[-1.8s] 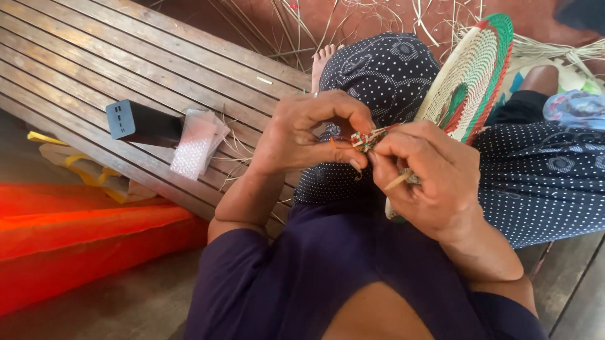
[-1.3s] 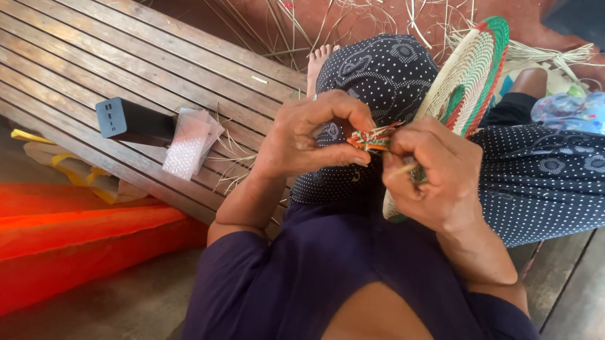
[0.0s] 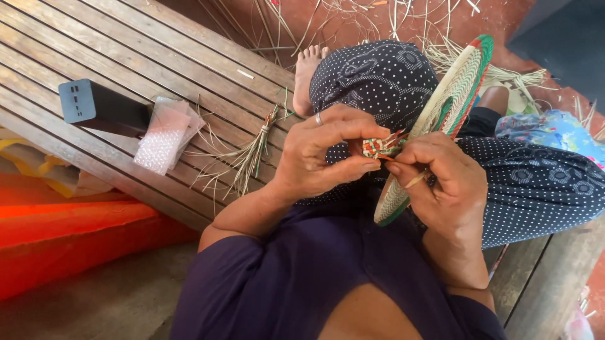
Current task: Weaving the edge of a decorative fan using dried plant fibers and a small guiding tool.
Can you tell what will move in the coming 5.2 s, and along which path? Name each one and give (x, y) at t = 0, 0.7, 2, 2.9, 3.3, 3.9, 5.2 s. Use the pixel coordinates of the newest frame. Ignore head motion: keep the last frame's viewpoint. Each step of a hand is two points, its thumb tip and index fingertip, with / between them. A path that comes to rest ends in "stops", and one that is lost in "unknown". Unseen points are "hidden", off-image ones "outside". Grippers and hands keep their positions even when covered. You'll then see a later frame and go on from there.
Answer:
round woven fan: (440, 115) (457, 116) (484, 124) (481, 122) (479, 123) (482, 118) (477, 118)
left hand: (378, 160)/(383, 131) (374, 153)/(368, 136) (372, 137)/(368, 125) (379, 142)/(380, 116) (378, 142)/(386, 121) (373, 139)/(368, 140) (354, 139)/(376, 105)
right hand: (392, 159)/(403, 161) (393, 164)/(399, 152) (406, 153)/(402, 139) (406, 151)/(403, 140) (402, 154)/(399, 139) (401, 147)/(401, 137) (392, 148)/(397, 141)

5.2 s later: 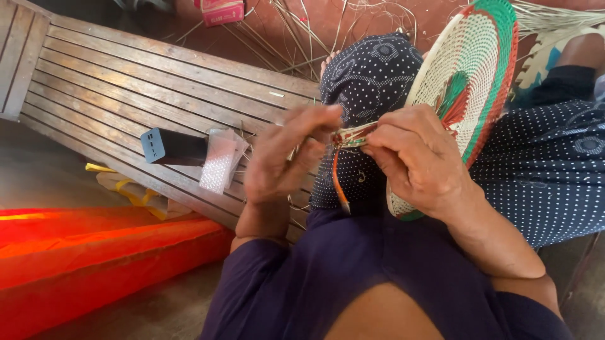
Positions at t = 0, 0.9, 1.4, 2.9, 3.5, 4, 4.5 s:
left hand: (320, 144)/(334, 109) (348, 162)/(337, 152) (351, 154)/(344, 150) (329, 145)/(317, 150) (331, 146)/(319, 150) (346, 146)/(322, 149) (347, 145)/(327, 143)
right hand: (371, 144)/(372, 137) (361, 163)/(357, 144) (372, 143)/(368, 146) (356, 146)/(372, 143) (354, 148)/(372, 145) (353, 144)/(365, 139) (356, 144)/(366, 137)

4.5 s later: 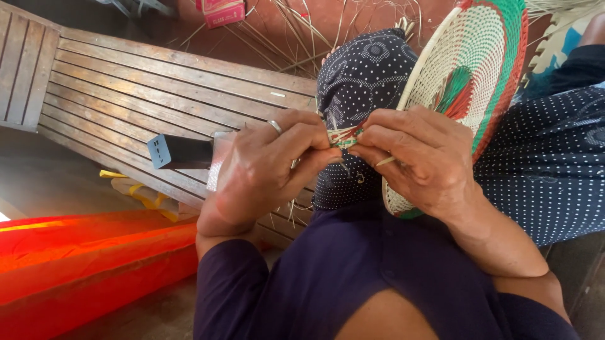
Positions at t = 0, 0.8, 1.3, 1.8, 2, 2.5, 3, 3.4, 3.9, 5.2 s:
round woven fan: (454, 96) (449, 95) (446, 95) (438, 95) (434, 94) (430, 98) (427, 99) (430, 98) (424, 99) (441, 99)
small wooden guiding stick: (385, 161) (389, 169) (388, 181) (402, 175) (396, 175) (405, 193) (402, 184) (418, 194) (493, 121) hidden
left hand: (340, 149)/(320, 147) (340, 139)/(327, 143) (347, 142)/(351, 120) (360, 149)/(358, 136) (355, 146)/(355, 137) (359, 143)/(359, 134) (363, 152)/(365, 137) (361, 142)/(360, 131) (364, 140)/(361, 131) (357, 143)/(355, 132)
right hand: (350, 147)/(360, 140) (358, 145)/(363, 139) (357, 141)/(368, 147) (376, 140)/(380, 151) (376, 143)/(376, 150) (379, 144)/(383, 143) (387, 142)/(384, 148) (394, 137)/(390, 137) (382, 140)/(386, 134) (418, 154)/(426, 120)

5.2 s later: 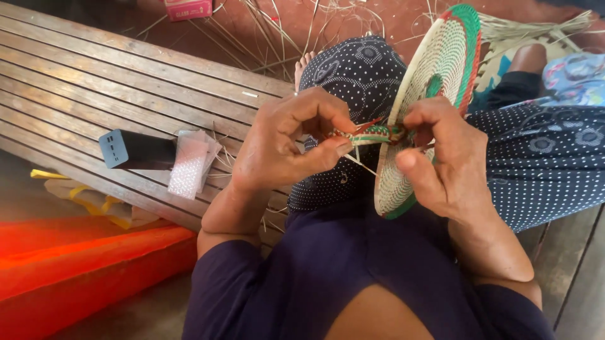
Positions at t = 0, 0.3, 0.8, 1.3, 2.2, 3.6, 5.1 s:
small wooden guiding stick: hidden (464, 127) (456, 152) (470, 139) (490, 120) (446, 127) hidden
left hand: (350, 141)/(349, 130) (338, 134)/(344, 131) (348, 141)/(343, 133) (345, 142)/(352, 130) (342, 141)/(350, 129) (338, 137)/(340, 131) (346, 140)/(337, 136)
right hand: (406, 154)/(409, 123) (360, 159)/(366, 141) (347, 152)/(359, 146) (362, 150)/(364, 147) (380, 130)/(358, 150) (363, 140)/(360, 135) (358, 139)/(364, 133)

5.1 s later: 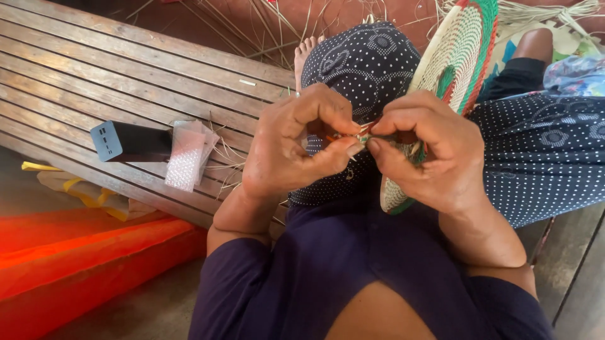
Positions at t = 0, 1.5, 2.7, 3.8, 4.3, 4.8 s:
round woven fan: (441, 91) (444, 91) (444, 92) (446, 89) (455, 97) (461, 96)
small wooden guiding stick: hidden (472, 120) (489, 120) (488, 114) hidden hidden
left hand: (359, 139)/(350, 135) (352, 136)/(353, 129) (360, 139)/(359, 130) (358, 162)/(362, 132) (353, 149)/(348, 143) (355, 151)/(356, 145)
right hand: (370, 137)/(377, 130) (377, 137)/(378, 128) (382, 141)/(378, 132) (395, 130)/(400, 127) (379, 146)/(392, 132) (377, 146)/(386, 134)

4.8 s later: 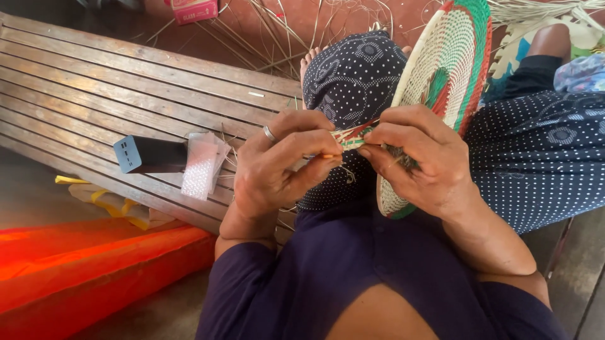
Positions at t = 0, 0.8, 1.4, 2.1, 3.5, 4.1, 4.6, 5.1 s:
round woven fan: (435, 96) (435, 95) (436, 95) (436, 96) (437, 94) (427, 89) (417, 86) (417, 86)
small wooden guiding stick: hidden hidden (395, 158) (394, 158) hidden (465, 96) (478, 100) hidden
left hand: (334, 152)/(336, 146) (328, 145)/(332, 144) (332, 154)/(335, 138) (331, 150)/(331, 147) stops
right hand: (363, 148)/(370, 136) (358, 145)/(367, 134) (360, 143)/(369, 133) (359, 143)/(370, 133) (363, 167)/(368, 132) (367, 134)/(358, 126) (385, 121)/(355, 126) (369, 140)/(358, 128)

